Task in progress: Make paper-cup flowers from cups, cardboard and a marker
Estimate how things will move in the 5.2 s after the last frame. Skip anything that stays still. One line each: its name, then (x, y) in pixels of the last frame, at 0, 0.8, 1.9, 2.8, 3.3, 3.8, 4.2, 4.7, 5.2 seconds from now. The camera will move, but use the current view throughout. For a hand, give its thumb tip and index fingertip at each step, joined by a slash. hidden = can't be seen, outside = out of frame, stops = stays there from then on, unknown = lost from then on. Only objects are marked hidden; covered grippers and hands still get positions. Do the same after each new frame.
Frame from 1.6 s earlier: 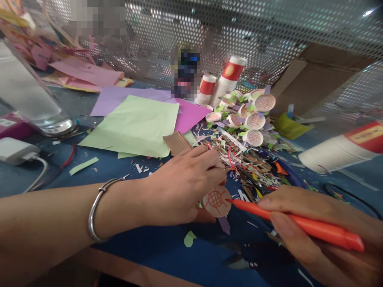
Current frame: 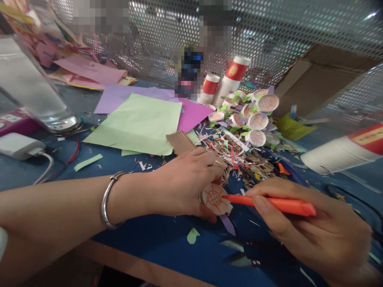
orange-red marker: (269, 204) (262, 196) (264, 200) (254, 200) (257, 201) (252, 203) (257, 206) (253, 205) (251, 204)
right hand: (258, 197)/(255, 203) (249, 192)/(242, 192) (252, 195)/(248, 198) (243, 198)/(237, 197) (246, 198)/(238, 196) (239, 201)/(233, 199) (242, 203)/(236, 199) (243, 202)/(235, 201) (242, 201)/(234, 204)

